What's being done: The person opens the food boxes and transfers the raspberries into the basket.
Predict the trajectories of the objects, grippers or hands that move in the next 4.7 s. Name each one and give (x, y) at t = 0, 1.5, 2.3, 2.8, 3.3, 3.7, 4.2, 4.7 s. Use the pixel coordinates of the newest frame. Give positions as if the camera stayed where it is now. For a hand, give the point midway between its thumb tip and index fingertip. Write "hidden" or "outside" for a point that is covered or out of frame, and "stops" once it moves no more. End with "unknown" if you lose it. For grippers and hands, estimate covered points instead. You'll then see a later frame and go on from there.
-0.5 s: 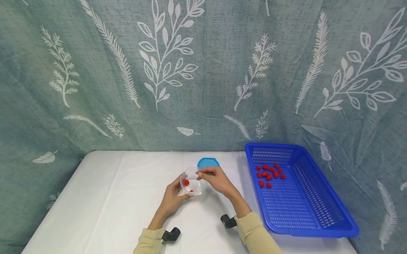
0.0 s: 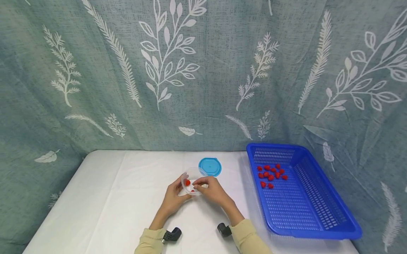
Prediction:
red raspberry: (193, 190) (193, 190) (195, 184) (197, 182) (215, 169) (251, 154) (270, 161) (276, 170)
right hand: (199, 183) (198, 188) (199, 183) (200, 181) (218, 170) (253, 156) (271, 161) (277, 169)

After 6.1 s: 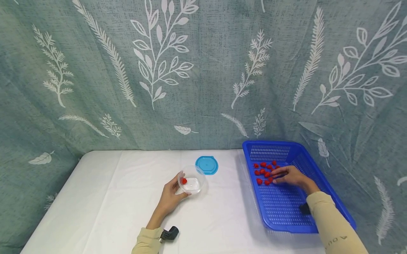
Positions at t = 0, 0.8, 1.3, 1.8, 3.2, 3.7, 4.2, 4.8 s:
right hand: (274, 177) (268, 155) (237, 152) (206, 163) (191, 179) (190, 180) (191, 178) (191, 175)

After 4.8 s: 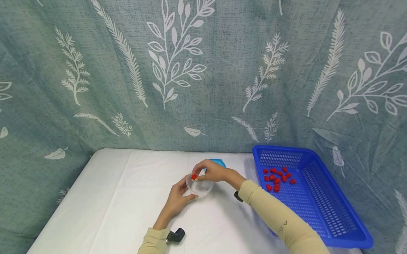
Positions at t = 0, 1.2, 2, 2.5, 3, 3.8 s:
red raspberry: (195, 177) (223, 153) (279, 163) (286, 175) (285, 185) (283, 187)
right hand: (199, 177) (228, 156) (280, 163) (287, 174) (286, 185) (285, 187)

